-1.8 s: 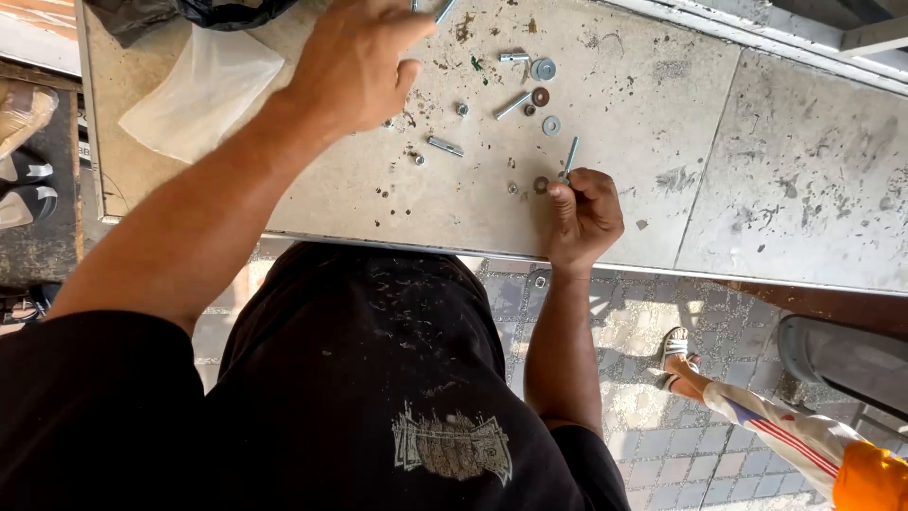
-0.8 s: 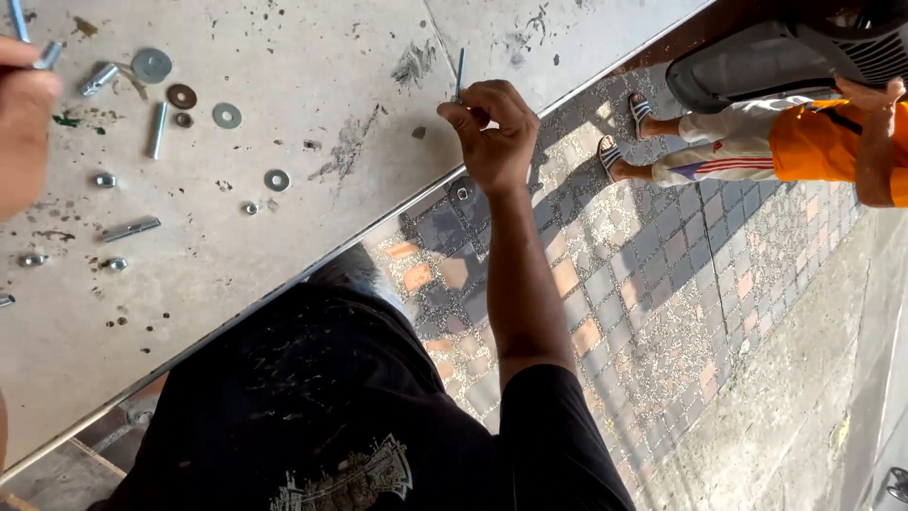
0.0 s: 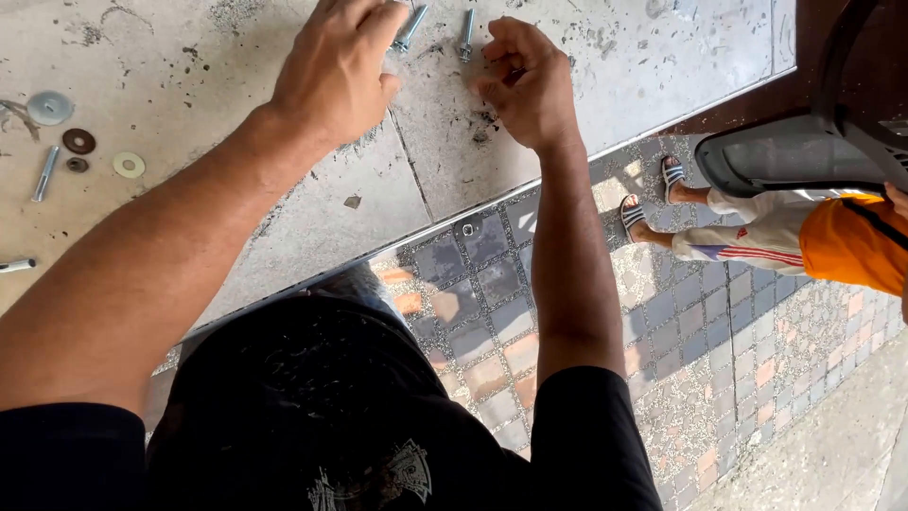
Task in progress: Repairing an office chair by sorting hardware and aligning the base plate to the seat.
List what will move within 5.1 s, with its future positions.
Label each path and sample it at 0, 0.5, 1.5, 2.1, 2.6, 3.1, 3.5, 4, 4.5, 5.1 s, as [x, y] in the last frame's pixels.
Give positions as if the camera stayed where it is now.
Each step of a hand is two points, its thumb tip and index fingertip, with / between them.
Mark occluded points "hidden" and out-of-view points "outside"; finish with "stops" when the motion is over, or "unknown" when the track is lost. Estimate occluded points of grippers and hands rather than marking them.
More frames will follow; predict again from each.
long silver bolt: [45, 173] [45, 173] [45, 173] [45, 173] [45, 173] [37, 190] [30, 203] [27, 167] [205, 258] [180, 272]
left hand: [397, 80]/[402, 3] [231, 228]/[210, 205] outside outside outside outside outside outside outside outside/[5, 183]
right hand: [477, 86]/[489, 32] [478, 65]/[467, 51] [58, 316]/[19, 299] outside [89, 258]/[56, 252] outside [45, 200]/outside outside [196, 271]/[201, 271] [182, 285]/[187, 283]

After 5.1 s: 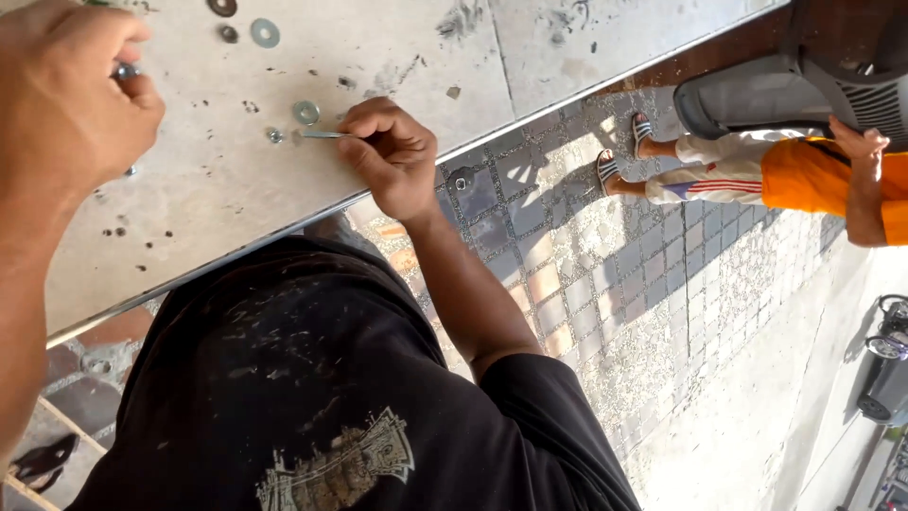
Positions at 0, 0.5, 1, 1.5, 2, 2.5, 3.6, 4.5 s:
long silver bolt: [325, 135] [321, 139] [350, 113] [339, 104] [328, 75] [291, 92] [256, 139] [350, 93]
silver flat washer: [264, 31] [264, 31] [264, 31] [268, 22] [313, 68] [301, 99] hidden hidden
silver hex nut: [125, 70] [132, 69] [73, 69] stops
left hand: [122, 75]/[141, 38] [115, 85]/[145, 46] [133, 54]/[122, 44] [257, 30]/[248, 17] [304, 81]/[314, 65] [295, 96]/[288, 66] [289, 146]/[282, 126] [232, 97]/[228, 105]
right hand: [340, 140]/[351, 135] [339, 144]/[349, 139] [368, 118]/[383, 119] [358, 110]/[374, 112] [340, 87]/[357, 90] [308, 124]/[330, 95] [273, 148]/[279, 135] [372, 113]/[366, 108]

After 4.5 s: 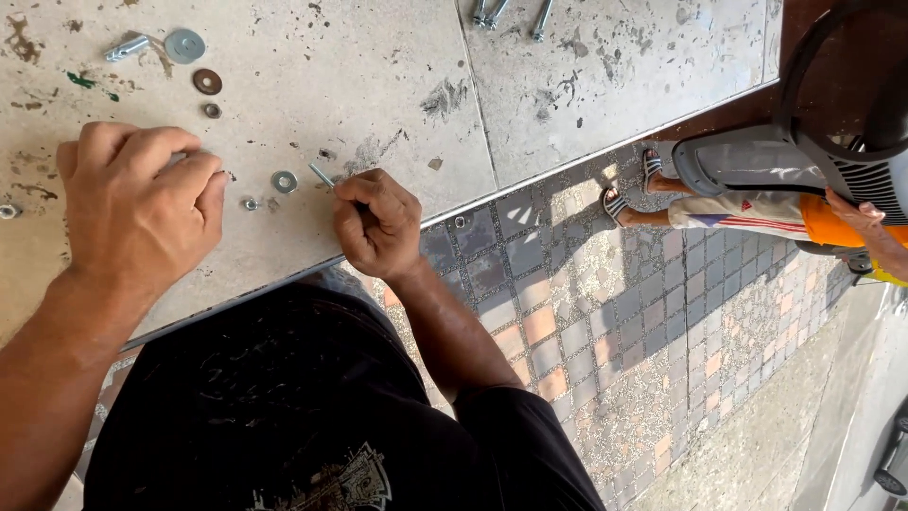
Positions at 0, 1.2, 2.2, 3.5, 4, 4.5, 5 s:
long silver bolt: [324, 177] [326, 166] [320, 180] [324, 177] [335, 174] [322, 174] [327, 223]
silver hex nut: [7, 212] [7, 212] [171, 162] [107, 165] [125, 157] [198, 180] [280, 205]
left hand: [212, 170]/[206, 180] [98, 167]/[94, 142] [159, 159]/[165, 132] [109, 172]/[103, 163] unknown
right hand: [345, 196]/[338, 192] [355, 181]/[352, 174] [345, 192]/[344, 184] [347, 193]/[348, 184] [351, 191]/[357, 185] [343, 194]/[345, 183] [351, 234]/[353, 224]

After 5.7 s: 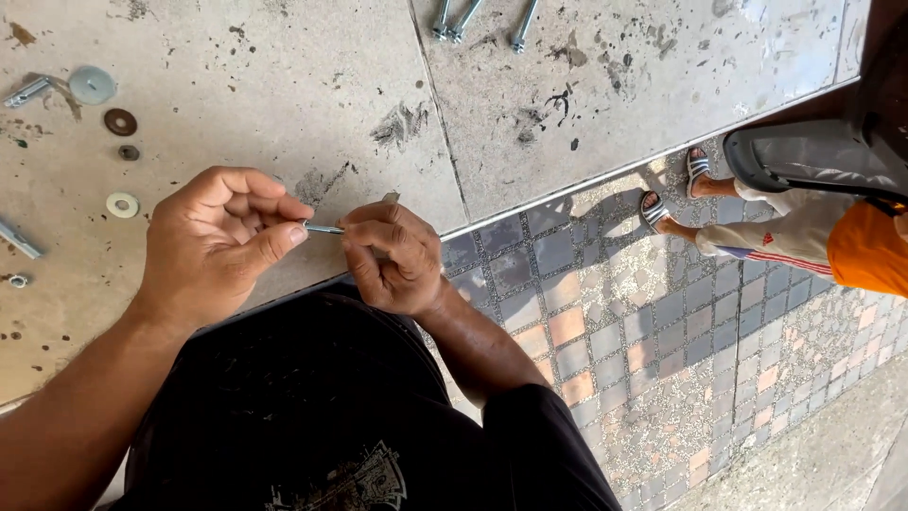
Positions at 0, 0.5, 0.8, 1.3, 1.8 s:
long silver bolt: [325, 229] [343, 203] [334, 218] [223, 253] [210, 245]
silver hex nut: [304, 226] [337, 204] [255, 208] [15, 193] [15, 192]
left hand: [302, 233]/[284, 197] [340, 214]/[325, 184] [254, 214]/[248, 199] [23, 192]/[10, 212] outside
right hand: [349, 236]/[350, 234] [366, 217]/[369, 208] [363, 228]/[362, 226] [250, 258]/[254, 250] [230, 254]/[236, 253]

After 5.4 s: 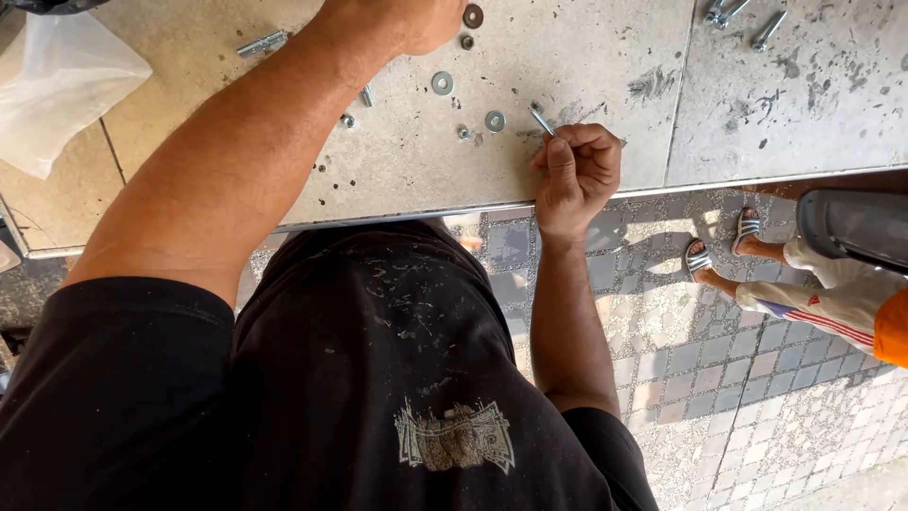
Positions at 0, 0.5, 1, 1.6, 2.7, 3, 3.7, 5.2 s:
long silver bolt: [543, 124] [536, 121] [539, 93] [523, 121] [477, 160] [496, 178] [492, 162] [786, 53]
rusty brown washer: [472, 16] [476, 12] [552, 74] hidden [480, 171] [491, 194] [507, 184] [852, 72]
silver hex nut: [367, 36] [367, 36] [367, 36] [367, 36] [367, 36] [368, 41] [486, 132] hidden
right hand: [562, 138]/[573, 136] [552, 136]/[562, 138] [552, 113]/[560, 115] [515, 133]/[552, 106] [473, 185]/[487, 169] [489, 203]/[502, 195] [490, 201]/[505, 185] [753, 68]/[764, 67]

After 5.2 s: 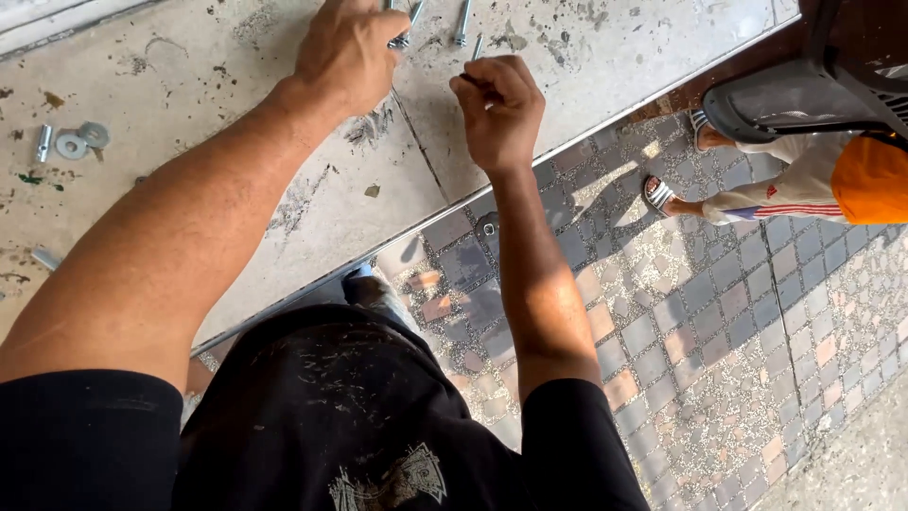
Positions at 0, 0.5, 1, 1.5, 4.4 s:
silver bolt with nut: [464, 21] outside [563, 2] outside hidden
pair of silver bolts: [403, 24] outside [507, 6] [563, 13] hidden
long silver bolt: [475, 53] outside outside outside outside
left hand: [396, 57]/[399, 31] [411, 45]/[411, 46] unknown
right hand: [456, 78]/[465, 73] [462, 26]/[461, 22] [546, 40]/[548, 23] [831, 23]/[840, 14] outside

